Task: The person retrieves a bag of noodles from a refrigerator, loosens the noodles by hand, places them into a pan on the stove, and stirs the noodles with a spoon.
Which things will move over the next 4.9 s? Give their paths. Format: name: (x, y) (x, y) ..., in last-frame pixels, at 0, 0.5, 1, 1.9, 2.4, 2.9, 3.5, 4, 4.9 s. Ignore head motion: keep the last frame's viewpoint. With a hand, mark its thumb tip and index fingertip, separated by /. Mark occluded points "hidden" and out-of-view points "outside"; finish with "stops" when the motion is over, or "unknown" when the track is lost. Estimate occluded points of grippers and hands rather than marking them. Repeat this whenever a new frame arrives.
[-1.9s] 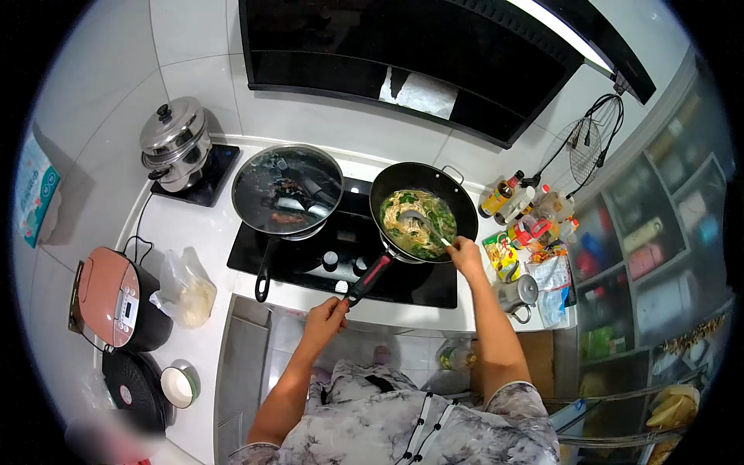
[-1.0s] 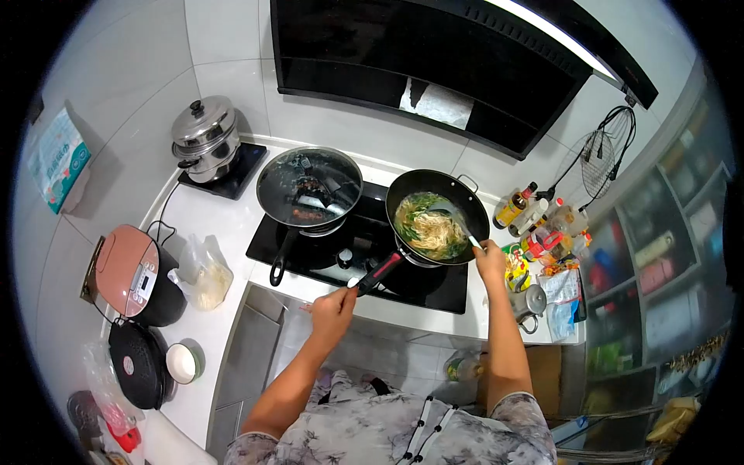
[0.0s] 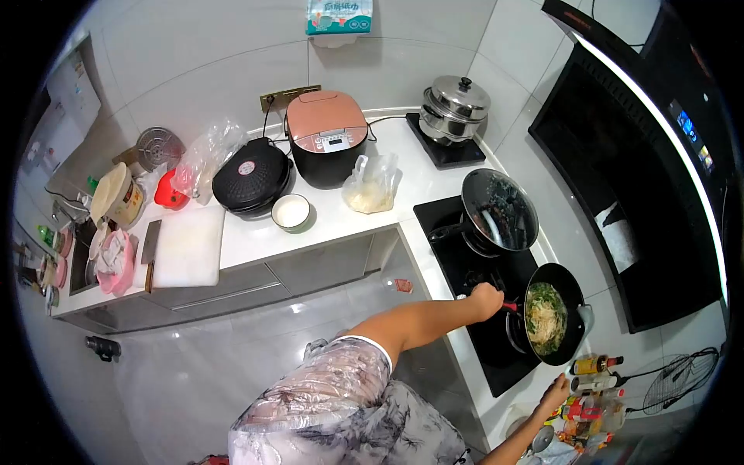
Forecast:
gray ladle with green handle: (578, 345) (558, 357) (514, 238) (307, 216) stops
left hand: (489, 305)/(490, 299) (482, 311)/(480, 301) (408, 298)/(402, 291) (280, 269)/(279, 278) (302, 314)/(294, 319) (302, 327)/(299, 328) (303, 327)/(305, 325) (305, 319)/(311, 314) (306, 326)/(308, 321)
right hand: (564, 373)/(555, 383) (559, 375)/(552, 384) (508, 276)/(487, 275) (339, 202)/(322, 227) (371, 329)/(372, 335) (380, 331)/(375, 341) (377, 317)/(378, 317) (378, 303)/(380, 301) (367, 309)/(365, 310)

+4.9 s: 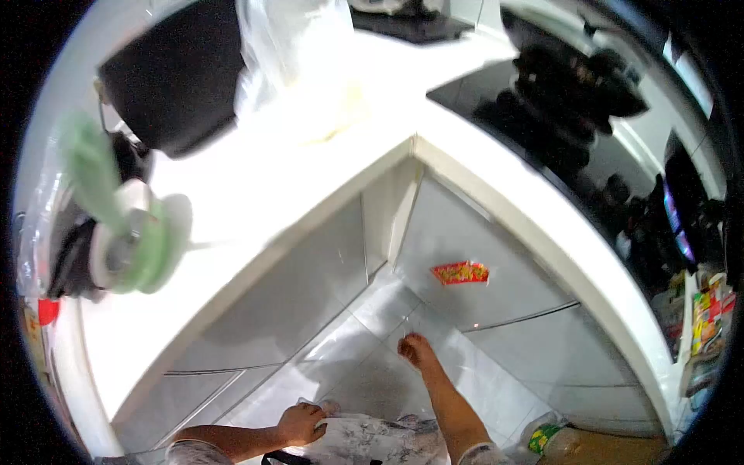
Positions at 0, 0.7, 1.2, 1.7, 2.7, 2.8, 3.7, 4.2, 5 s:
gray ladle with green handle: (116, 215) (116, 215) (116, 215) (84, 112) hidden hidden hidden hidden hidden
right hand: (405, 339)/(404, 341) outside unknown

